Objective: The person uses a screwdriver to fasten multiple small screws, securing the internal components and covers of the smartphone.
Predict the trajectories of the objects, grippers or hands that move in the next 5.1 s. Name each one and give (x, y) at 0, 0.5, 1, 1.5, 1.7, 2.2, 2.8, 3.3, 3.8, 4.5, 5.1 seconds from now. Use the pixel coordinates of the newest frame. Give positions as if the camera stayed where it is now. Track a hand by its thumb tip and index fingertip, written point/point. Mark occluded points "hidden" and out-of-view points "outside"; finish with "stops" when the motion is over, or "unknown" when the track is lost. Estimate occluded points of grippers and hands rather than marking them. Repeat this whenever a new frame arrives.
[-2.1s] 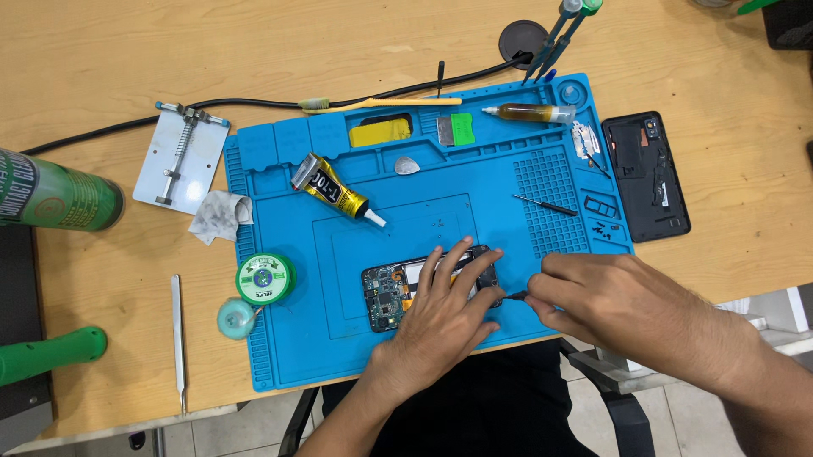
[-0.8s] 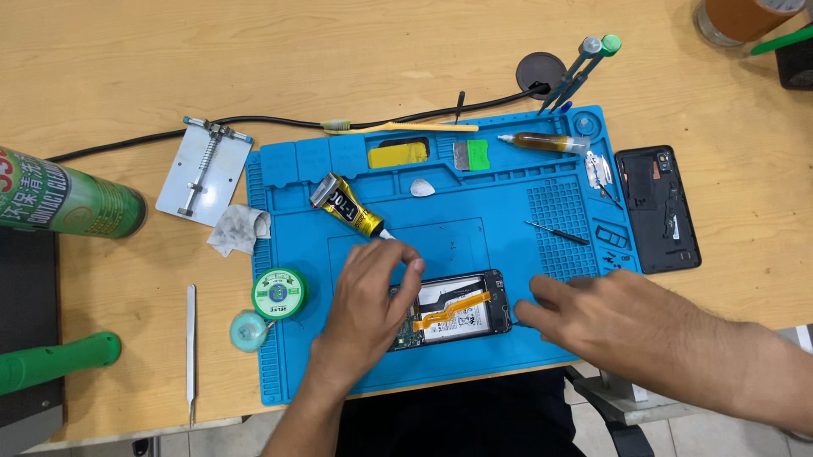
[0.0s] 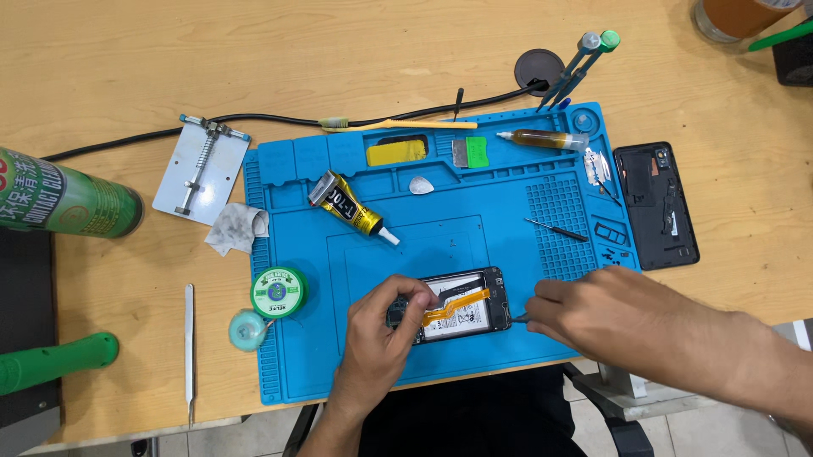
silver spiral-grip screwdriver: (525, 319) (520, 304) (526, 289) (514, 300) (510, 300) (510, 302) (510, 305) (506, 304) (506, 306) hidden hidden
left hand: (424, 302)/(430, 298) (427, 311)/(431, 307) (445, 294)/(449, 288) (493, 336)/(493, 300) (493, 335)/(493, 300) (406, 300)/(415, 274) (396, 334)/(408, 298) (383, 329)/(404, 294) (387, 328)/(405, 297) (383, 333)/(407, 299) (416, 282)/(419, 258)
right hand: (537, 328)/(544, 325) (534, 312)/(534, 289) (539, 301)/(541, 284) (527, 312)/(539, 309) (522, 312)/(539, 310) (553, 306)/(506, 298) (525, 316)/(536, 298) (535, 303)/(533, 301) (552, 301)/(540, 309) (525, 312)/(510, 307) (528, 310)/(497, 298)

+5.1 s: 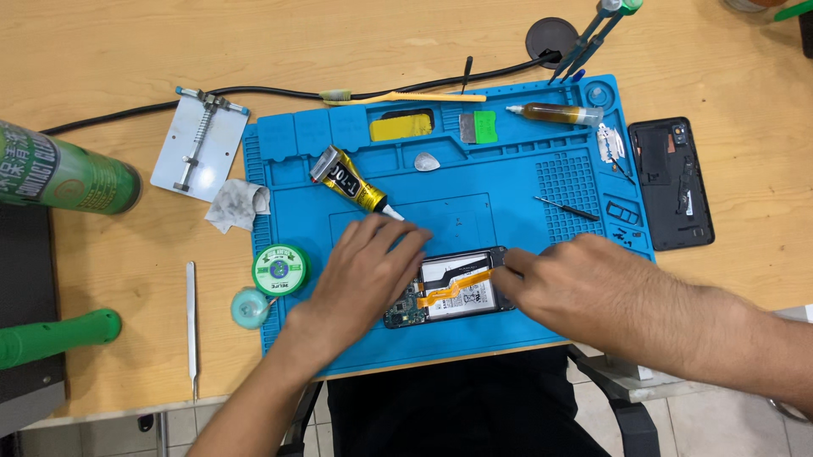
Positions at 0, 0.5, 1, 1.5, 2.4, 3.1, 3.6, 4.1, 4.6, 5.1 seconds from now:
silver spiral-grip screwdriver: hidden (557, 278) (549, 244) (538, 265) stops
black motherboard cover plate: (657, 155) (657, 155) (657, 155) (657, 155) (657, 155) (709, 150) (429, 301) (399, 292) stops
left hand: (423, 260)/(427, 236) (442, 203)/(444, 196) (391, 257)/(394, 255) (392, 260)/(395, 234) (391, 280)/(395, 253) (423, 292)/(425, 268) (433, 308)/(437, 275) (407, 288)/(407, 253) (406, 292)/(408, 258) (412, 295)/(406, 261)
right hand: (538, 290)/(507, 277) (565, 290)/(563, 273) (566, 262)/(565, 247) (671, 178)/(671, 130) (695, 182)/(705, 156) (669, 162)/(685, 154) (451, 318)/(461, 306) (438, 337)/(429, 316) (441, 339)/(423, 314) (441, 344)/(419, 326)

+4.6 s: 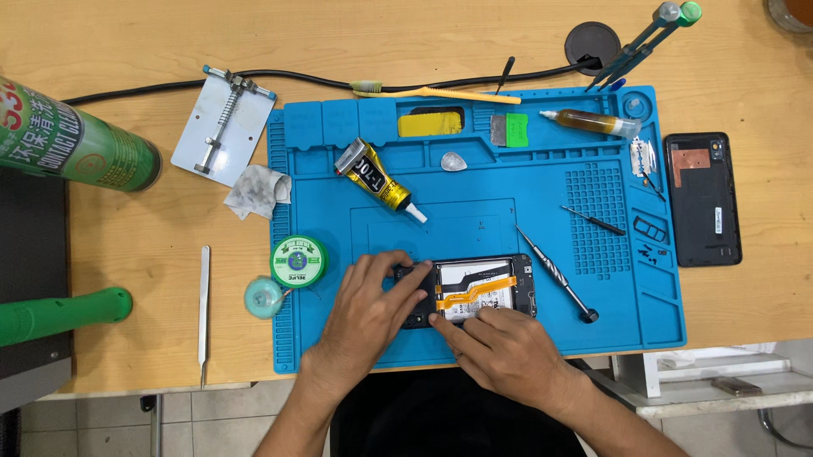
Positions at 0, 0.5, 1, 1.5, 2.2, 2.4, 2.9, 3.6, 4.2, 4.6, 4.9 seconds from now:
silver spiral-grip screwdriver: (558, 275) (558, 275) (558, 275) (558, 275) (558, 275) (558, 275) (558, 275) (558, 275) (558, 275) (568, 250) (552, 251)
narrow black plastic bracket: hidden hidden hidden hidden (535, 316) (526, 311) (483, 278) (479, 277) (544, 191) stops
left hand: (423, 294)/(427, 260) (428, 297)/(425, 263) (406, 311)/(418, 276) (415, 323)/(418, 281) (426, 332)/(426, 274) (422, 331)/(427, 275) (431, 319)/(427, 290) (432, 321)/(432, 285) stops
right hand: (453, 343)/(438, 317) (454, 349)/(434, 329) (458, 345)/(426, 324) (464, 348)/(430, 324) (568, 280)/(513, 251) (565, 274)/(502, 240) (483, 290)/(473, 269) (464, 323)/(450, 294) (549, 267)/(571, 255) (579, 277)/(582, 255) (578, 256)/(584, 259)

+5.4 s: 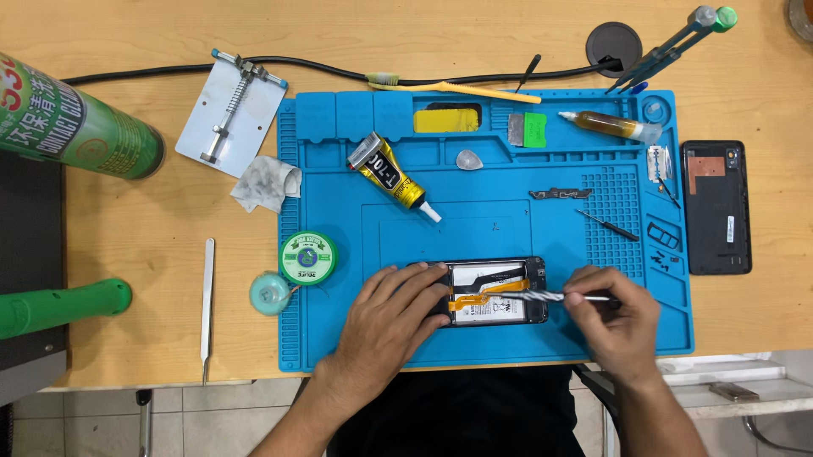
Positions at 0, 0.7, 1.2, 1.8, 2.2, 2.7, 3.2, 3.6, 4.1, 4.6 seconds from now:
silver spiral-grip screwdriver: (546, 296) (509, 308) (510, 308) (510, 297) (492, 299) hidden hidden hidden (490, 304) (603, 277)
left hand: (448, 318)/(445, 287) (445, 313)/(435, 301) (446, 313)/(436, 305) (446, 313)/(447, 281) (449, 313)/(447, 281) (449, 311)/(448, 280) (455, 319)/(447, 279) (456, 324)/(449, 274) (453, 327)/(453, 268) (547, 214)/(547, 188)
right hand: (567, 296)/(570, 297) (534, 306)/(531, 307) (534, 308)/(531, 310) (533, 300)/(537, 304) (503, 317)/(513, 307) (491, 301)/(453, 293) (503, 302)/(449, 286) (505, 293)/(451, 282) (508, 319)/(495, 297) (616, 300)/(618, 282)

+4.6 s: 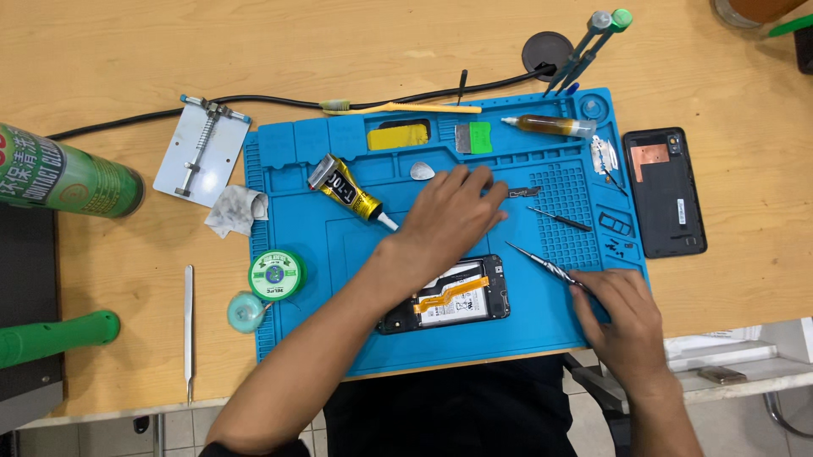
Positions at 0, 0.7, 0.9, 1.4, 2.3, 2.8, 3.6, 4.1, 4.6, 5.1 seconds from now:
narrow black plastic bracket: (516, 193) (369, 314) (370, 304) (372, 300) stops
left hand: (501, 215)/(498, 191) (361, 303)/(368, 282) (366, 302)/(367, 282) (371, 301)/(381, 275) (379, 297)/(378, 266) (380, 289)/(376, 269) (390, 332)/(379, 266) (385, 333)/(377, 268) (386, 330)/(374, 269) (384, 331)/(378, 250)
right hand: (573, 291)/(572, 274) (428, 335)/(421, 319) (406, 351)/(396, 335) (408, 348)/(380, 334) (409, 350)/(381, 331) (415, 352)/(381, 329) (532, 284)/(518, 263) (413, 348)/(390, 329) stops

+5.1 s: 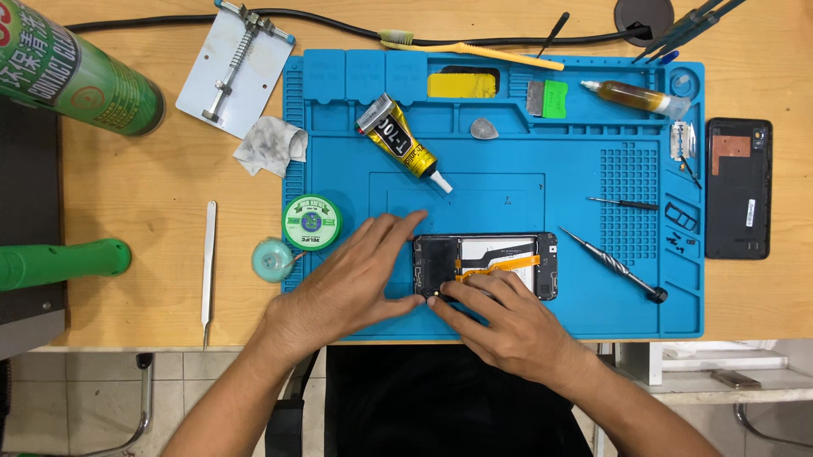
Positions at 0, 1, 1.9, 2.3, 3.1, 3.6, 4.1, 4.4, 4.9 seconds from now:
opened smartphone with orange flex cable: (485, 267) (485, 267) (539, 258) (551, 250) (554, 236) (560, 233) (554, 230) (555, 228) (533, 235)
narrow black plastic bracket: (419, 268) (419, 272) (546, 249) (566, 236) (573, 189) (582, 192) (578, 186) (570, 185) (542, 185)
left hand: (422, 301)/(426, 214) (417, 301)/(422, 239) (540, 267)/(530, 249) (555, 248)/(564, 236) (530, 198)/(539, 171) (539, 214)/(545, 188) (539, 197)/(540, 171) (538, 197)/(541, 169) (511, 196)/(513, 188)
right hand: (452, 324)/(433, 301) (430, 297)/(433, 299) (540, 272)/(559, 247) (549, 261)/(573, 237) (535, 239)/(590, 199) (514, 218)/(588, 189) (510, 208)/(573, 175) (514, 209)/(578, 177) (558, 184)/(540, 179)

